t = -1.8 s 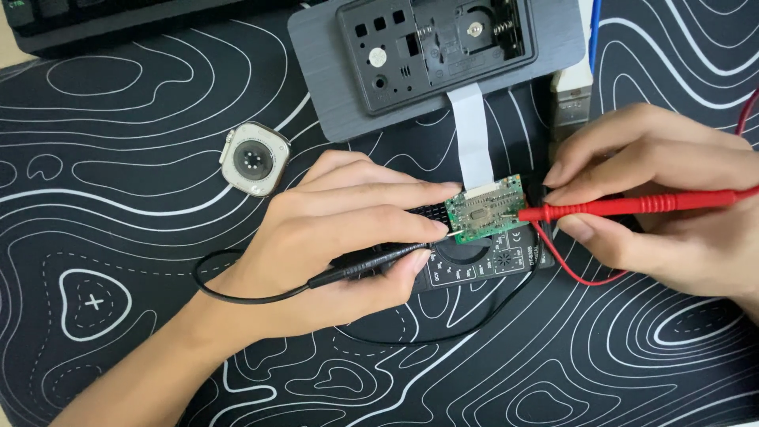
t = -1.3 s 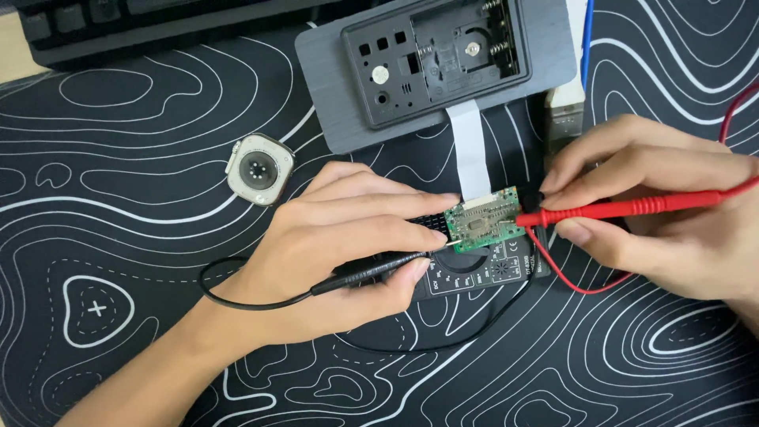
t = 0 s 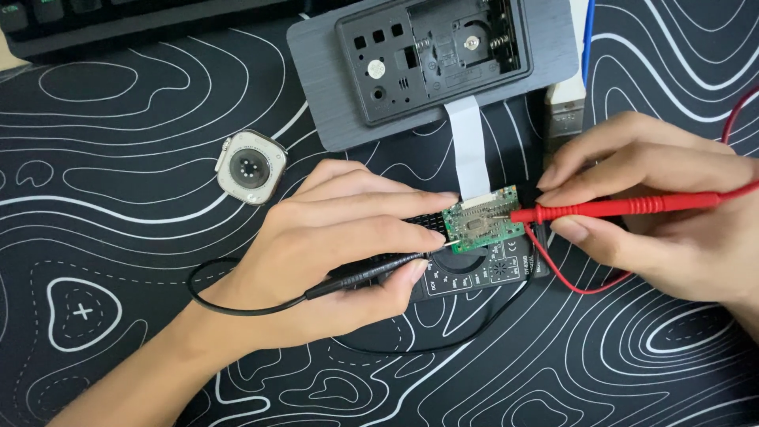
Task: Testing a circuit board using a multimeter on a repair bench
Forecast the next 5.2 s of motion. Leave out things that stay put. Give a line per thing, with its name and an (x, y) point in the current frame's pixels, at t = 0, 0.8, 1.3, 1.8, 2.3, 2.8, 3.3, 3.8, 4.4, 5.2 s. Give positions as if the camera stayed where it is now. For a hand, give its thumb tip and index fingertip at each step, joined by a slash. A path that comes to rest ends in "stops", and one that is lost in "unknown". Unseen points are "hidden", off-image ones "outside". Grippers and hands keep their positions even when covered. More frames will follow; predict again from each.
red multimeter probe: (617, 208) (629, 198) (626, 198) (629, 198) (628, 200) (624, 209) (613, 218) (610, 225) (590, 277) (595, 268)
right hand: (555, 221)/(548, 196) (569, 204)/(567, 196) (567, 203)/(561, 188) (573, 201)/(568, 191) (572, 208)/(564, 192) (570, 213)/(561, 194) (562, 231)/(545, 203) (561, 236)/(535, 208) (549, 274)/(538, 246) (545, 279)/(528, 243)

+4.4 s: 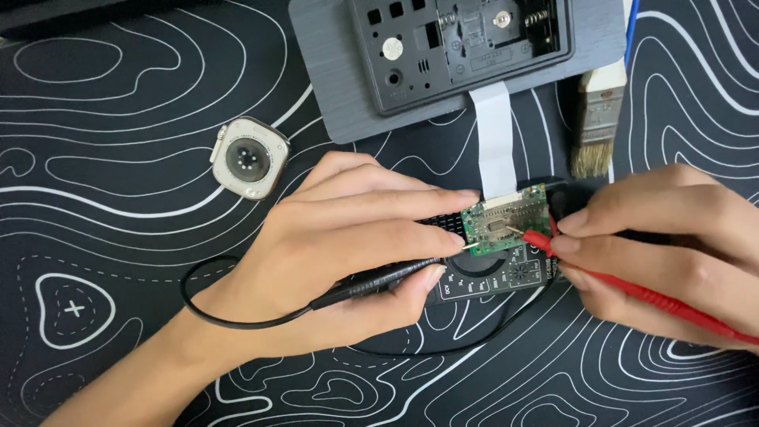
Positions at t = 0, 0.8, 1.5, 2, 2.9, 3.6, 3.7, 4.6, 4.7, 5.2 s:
red multimeter probe: (619, 286) (626, 278) (649, 243) (614, 245) outside outside outside outside outside (661, 239)
black multimeter probe: (379, 279) (379, 281) (385, 269) (380, 265) (395, 272) (401, 270) (404, 270) (405, 275) (403, 273) (398, 278)
left hand: (438, 260)/(456, 255) (437, 251)/(453, 248) (444, 257)/(463, 245) (440, 266)/(464, 244) (464, 272)/(478, 258) (462, 280)/(479, 255) (464, 281)/(480, 253) (462, 282)/(481, 255) (461, 280)/(479, 250) (459, 275)/(477, 264)
right hand: (570, 280)/(562, 251) (567, 287)/(551, 247) (574, 243)/(588, 216) (549, 244)/(553, 219) (665, 241)/(646, 249) outside outside outside/(713, 144) (710, 171)/(650, 185) (603, 245)/(574, 220)

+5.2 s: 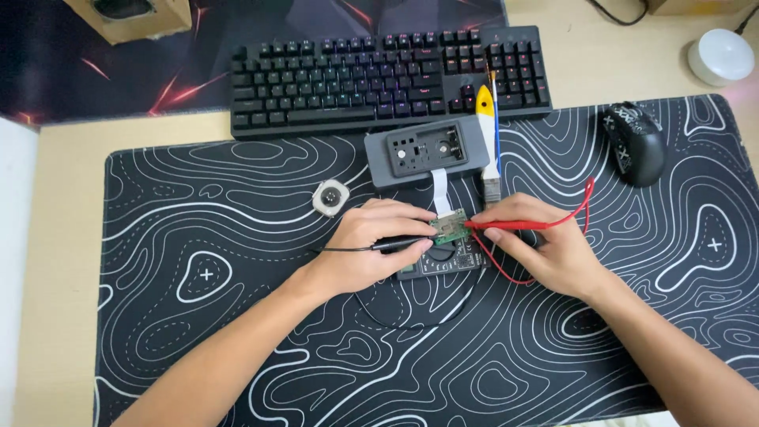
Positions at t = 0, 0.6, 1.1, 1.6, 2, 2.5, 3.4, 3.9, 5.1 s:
red multimeter probe: (508, 224) (509, 226) (510, 230) (509, 230) (511, 231) (509, 230) (506, 229) (508, 230) (641, 142)
right hand: (488, 229)/(475, 219) (487, 231)/(476, 219) (486, 233)/(475, 221) (486, 233)/(477, 220) (483, 235)/(471, 221) (483, 232)/(471, 216) (485, 232)/(473, 218) (489, 239)/(475, 218) (606, 147)/(624, 108)

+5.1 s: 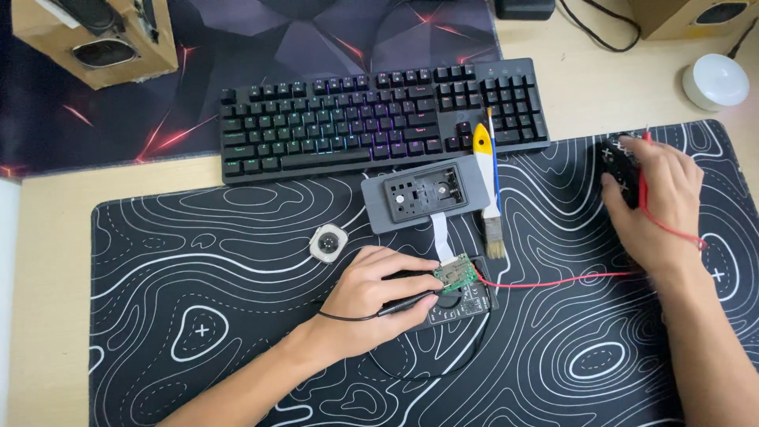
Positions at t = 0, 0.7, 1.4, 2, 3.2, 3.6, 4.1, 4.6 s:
red multimeter probe: (644, 178) (662, 165) (523, 269) (595, 239) (656, 181) (520, 274) (520, 273) (549, 262)
black patterned computer mouse: (625, 172) (646, 166) (662, 178) (662, 178) (624, 180) stops
right hand: (608, 181)/(625, 143) (637, 168)/(649, 135) (505, 270)/(496, 249) (572, 223)/(549, 220) (607, 187)/(637, 153) (506, 275)/(492, 251) (502, 271)/(492, 265) (531, 264)/(514, 257)

